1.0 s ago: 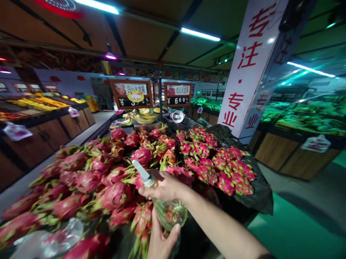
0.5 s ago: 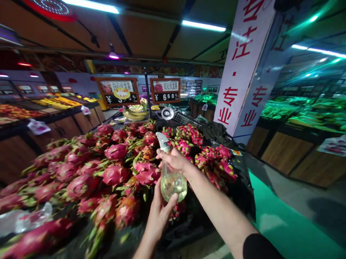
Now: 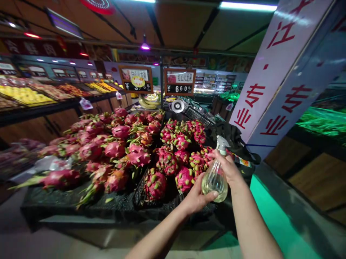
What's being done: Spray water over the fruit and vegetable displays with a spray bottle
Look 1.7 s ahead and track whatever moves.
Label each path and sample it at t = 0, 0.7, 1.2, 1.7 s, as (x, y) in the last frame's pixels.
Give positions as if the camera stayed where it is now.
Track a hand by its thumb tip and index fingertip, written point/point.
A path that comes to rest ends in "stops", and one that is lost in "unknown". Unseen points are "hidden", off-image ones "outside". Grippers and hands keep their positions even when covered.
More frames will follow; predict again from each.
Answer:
clear spray bottle: (216, 175) (182, 188) (245, 204) (208, 207)
right hand: (211, 148)/(208, 156) (169, 169)/(170, 171) (243, 177)/(236, 180) (199, 181)/(197, 186)

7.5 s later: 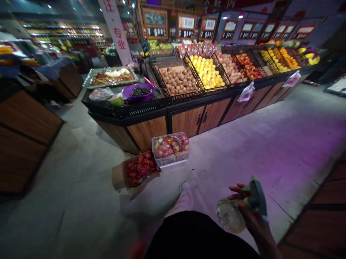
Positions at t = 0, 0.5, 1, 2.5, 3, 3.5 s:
clear spray bottle: (240, 212) (238, 138) (228, 104) (194, 86) (191, 87) (198, 79)
right hand: (237, 198)/(239, 184) (240, 127)/(241, 129) (230, 96)/(228, 99) (189, 81)/(187, 85) (187, 77)/(186, 81) (197, 70)/(195, 75)

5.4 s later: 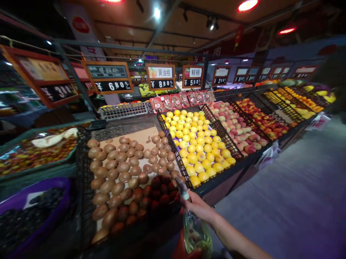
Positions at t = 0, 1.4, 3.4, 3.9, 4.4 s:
clear spray bottle: (194, 227) (229, 172) (217, 149) (235, 144) (211, 169)
left hand: (198, 249)/(197, 221) (237, 184)/(227, 178) (224, 152)/(219, 150) (239, 146)/(236, 146) (220, 179)/(210, 171)
right hand: (181, 200)/(179, 200) (217, 156)/(214, 160) (208, 134)/(205, 138) (230, 128)/(226, 132) (200, 158)/(197, 159)

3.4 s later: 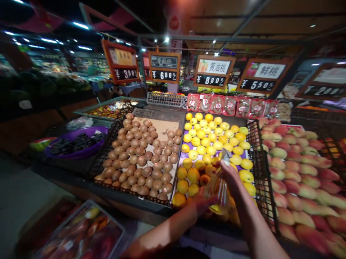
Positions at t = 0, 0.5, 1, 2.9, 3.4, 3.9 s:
clear spray bottle: (218, 189) (255, 204) (194, 204) outside outside outside
left hand: (219, 199)/(223, 191) (254, 214)/(258, 208) (197, 226)/(199, 204) outside outside outside
right hand: (219, 160)/(215, 163) (264, 175)/(257, 177) (184, 182)/(185, 180) outside (325, 237)/(304, 222) unknown

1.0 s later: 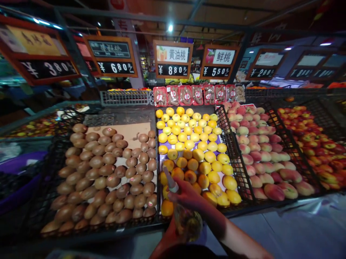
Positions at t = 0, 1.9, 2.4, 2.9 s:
clear spray bottle: (184, 212) outside (308, 209) (340, 197)
left hand: (191, 235)/(190, 205) outside (325, 233)/(314, 208) outside/(327, 202)
right hand: (167, 196)/(169, 190) outside/(345, 217) (288, 195)/(272, 186) unknown

